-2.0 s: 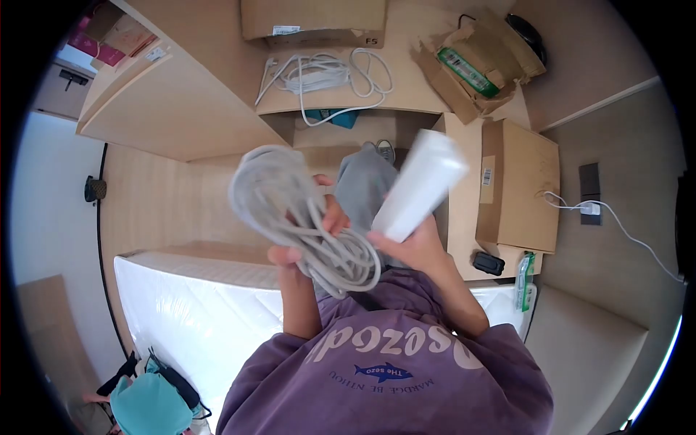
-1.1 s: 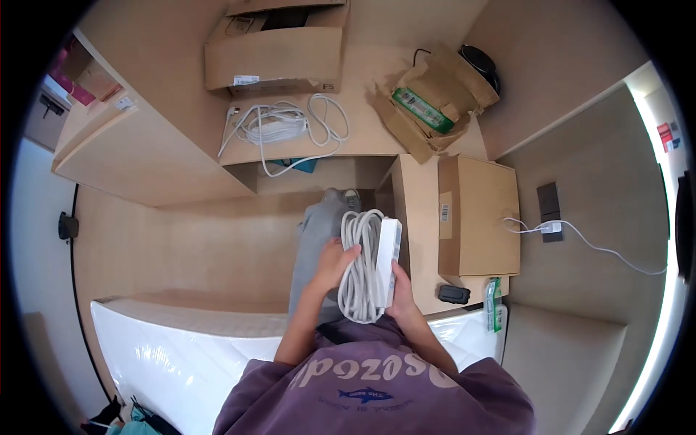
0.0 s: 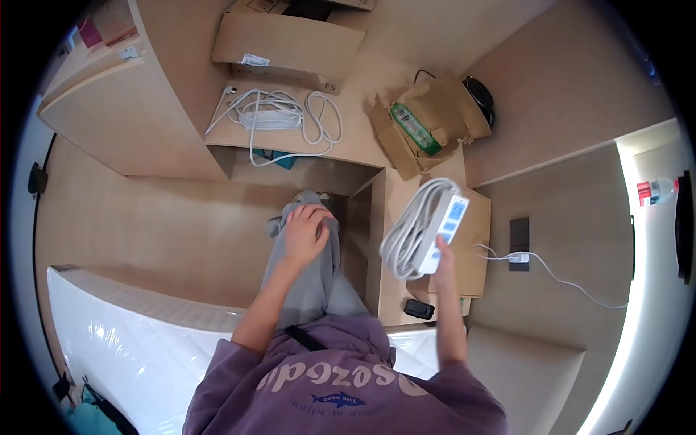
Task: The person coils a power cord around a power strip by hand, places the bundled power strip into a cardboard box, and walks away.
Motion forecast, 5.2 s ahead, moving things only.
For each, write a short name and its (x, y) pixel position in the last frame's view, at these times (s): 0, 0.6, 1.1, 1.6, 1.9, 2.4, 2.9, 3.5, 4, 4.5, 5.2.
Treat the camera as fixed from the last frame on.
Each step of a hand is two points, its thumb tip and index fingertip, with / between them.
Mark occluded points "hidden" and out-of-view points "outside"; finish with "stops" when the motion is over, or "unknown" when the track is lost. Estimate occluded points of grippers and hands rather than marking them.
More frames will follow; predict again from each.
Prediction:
white power strip with blue sockets and coiled cord: (428, 229) (427, 124) (410, 131) stops
white power strip with long white cord: (274, 114) (274, 114) (274, 114) (274, 114) (274, 114) (274, 114) (274, 114) (289, 111) (297, 133) (294, 131) (303, 149)
left hand: (324, 225)/(328, 217) (326, 217)/(326, 214) (324, 208)/(324, 205) (316, 211)/(316, 210) (297, 228)/(298, 228) (286, 267)/(291, 265) (250, 165)/(249, 160) (289, 113)/(293, 112) (304, 140)/(306, 151) (280, 122)/(280, 115) (355, 236)/(387, 216)
right hand: (437, 235)/(430, 226) (420, 127)/(430, 115) (405, 129)/(423, 117) (379, 185)/(388, 168) (339, 278)/(339, 274) (363, 259)/(362, 248) (352, 241)/(357, 230) (355, 233)/(358, 224) (351, 236)/(355, 227) (349, 238)/(351, 230) (344, 239)/(350, 228)

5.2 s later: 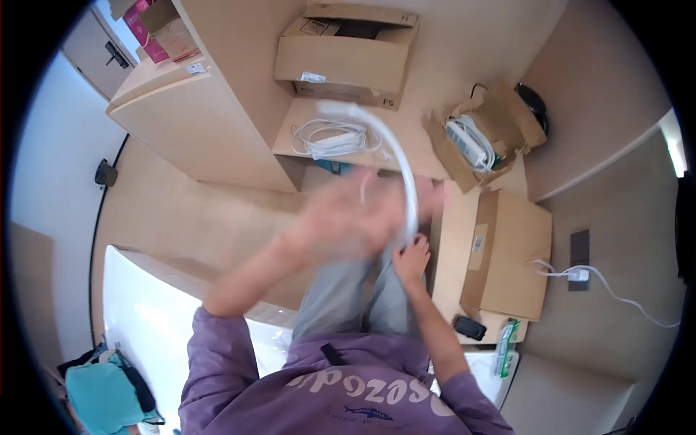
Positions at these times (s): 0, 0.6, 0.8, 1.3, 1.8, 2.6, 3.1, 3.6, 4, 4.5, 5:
white power strip with long white cord: (339, 139) (331, 148) (321, 150) (317, 150) (318, 140) (442, 260) (338, 246) (359, 246) (386, 276) (352, 273) (331, 271)
left hand: (384, 217)/(411, 194) (379, 345)/(387, 324) (340, 273)/(365, 263) (332, 164)/(338, 169) (345, 140)/(338, 139) (342, 212)/(355, 210) (319, 234)/(332, 236) (334, 246)/(334, 238) (367, 282)/(351, 232) (334, 274)/(356, 266) (270, 250)/(290, 210)
right hand: (398, 247)/(404, 237) (432, 235)/(426, 229) (505, 269)/(507, 248) outside (574, 416)/(587, 408) (387, 271)/(396, 259) (332, 272)/(330, 255) (386, 258)/(387, 255) (405, 278)/(412, 279) (399, 282)/(399, 250) (357, 278)/(334, 300)

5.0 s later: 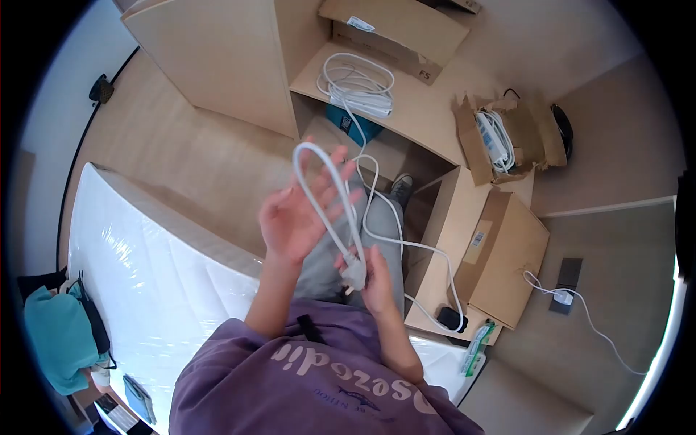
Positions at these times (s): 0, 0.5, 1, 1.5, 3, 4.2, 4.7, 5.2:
white power strip with long white cord: (346, 228) (327, 212) (228, 274) (247, 191) (309, 383) (262, 354) (237, 355) (289, 335)
left hand: (290, 185)/(321, 144) (337, 200)/(341, 173) (157, 279)/(164, 281) (215, 170)/(237, 162) outside/(319, 430) (252, 366)/(251, 342) (198, 378)/(207, 365) (306, 331)/(310, 317)
right hand: (373, 243)/(339, 262) (334, 258)/(332, 252) (311, 268)/(314, 253) (371, 193)/(382, 179) (313, 337)/(332, 309) (308, 355)/(312, 339) (339, 312)/(339, 303) (364, 348)/(378, 327)

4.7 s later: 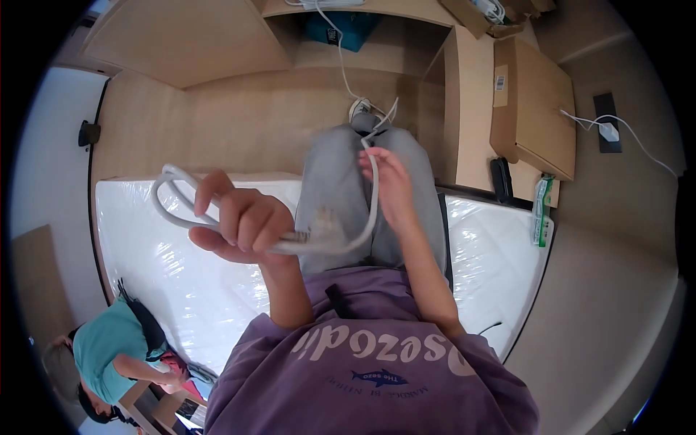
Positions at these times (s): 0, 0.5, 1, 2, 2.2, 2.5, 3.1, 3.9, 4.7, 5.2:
white power strip with long white cord: (256, 223) (313, 173) (369, 181) (296, 161) (297, 163) (316, 159) (324, 165) (299, 177) (285, 183) (328, 176)
left hand: (190, 235)/(199, 207) (332, 160)/(334, 148) (386, 191)/(394, 173) (313, 164)/(305, 137) (323, 161)/(306, 140) (323, 157)/(328, 136) (301, 146)/(342, 137) (276, 169)/(284, 124) (281, 190)/(300, 139) (332, 175)/(349, 143)
right hand: (375, 164)/(371, 154) (410, 162)/(417, 129) (409, 167)/(393, 134) (350, 205)/(364, 213) (349, 202)/(360, 209) (339, 214)/(344, 217) (466, 168)/(432, 152) (330, 239)/(333, 234) (394, 174)/(383, 151) (345, 219)/(358, 160)

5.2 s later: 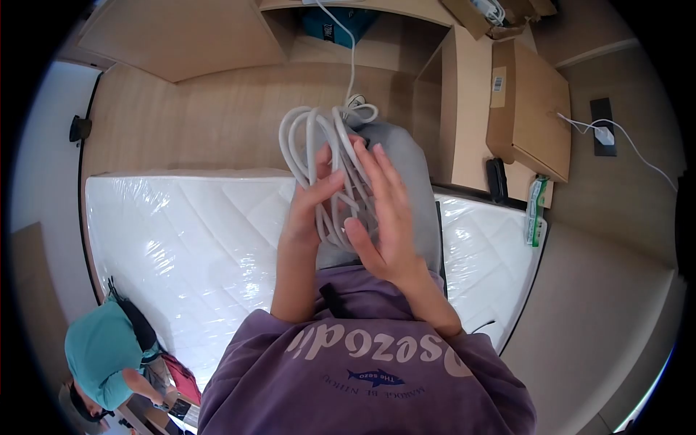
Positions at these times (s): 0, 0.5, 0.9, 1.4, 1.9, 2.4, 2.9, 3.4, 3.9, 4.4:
white power strip with long white cord: (329, 174) (364, 296) (302, 200) (323, 158) (266, 172) (340, 195) (339, 176) (375, 215) (382, 281) (279, 187)
left hand: (333, 173)/(350, 140) (345, 326)/(404, 281) (308, 272)/(351, 190) (295, 145)/(333, 122) (245, 170)/(242, 130) (321, 223)/(371, 183) (310, 159)/(353, 141) (369, 274)/(398, 205) (341, 339)/(399, 275) (269, 240)/(304, 150)
right hand: (347, 218)/(362, 157) (393, 175)/(415, 140) (402, 181)/(394, 182) (354, 214)/(343, 187) (357, 210)/(353, 192) (387, 186)/(390, 146) (375, 186)/(373, 161) (403, 203)/(394, 154) (402, 140)/(405, 123) (431, 183)/(421, 206)

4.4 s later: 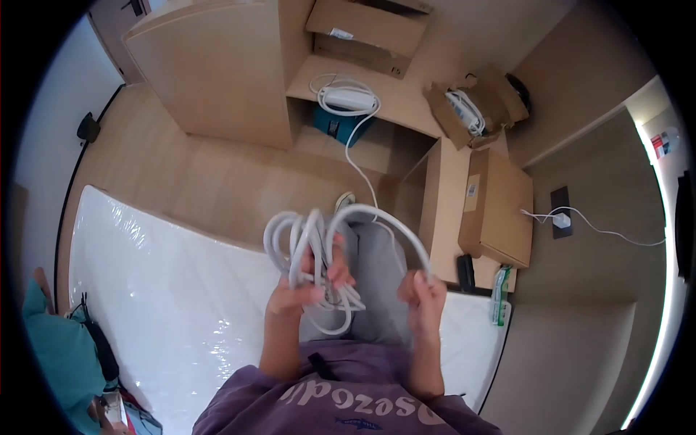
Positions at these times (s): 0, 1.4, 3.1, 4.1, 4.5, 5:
white power strip with long white cord: (313, 264) (314, 264) (348, 274) (350, 274) (345, 273) (342, 269)
left hand: (315, 300)/(342, 241) (297, 255)/(306, 219) (361, 304)/(369, 255) (364, 299)/(371, 263) (360, 298)/(366, 254) (353, 291)/(363, 254)
right hand: (419, 272)/(411, 289) (385, 280)/(376, 270) unknown

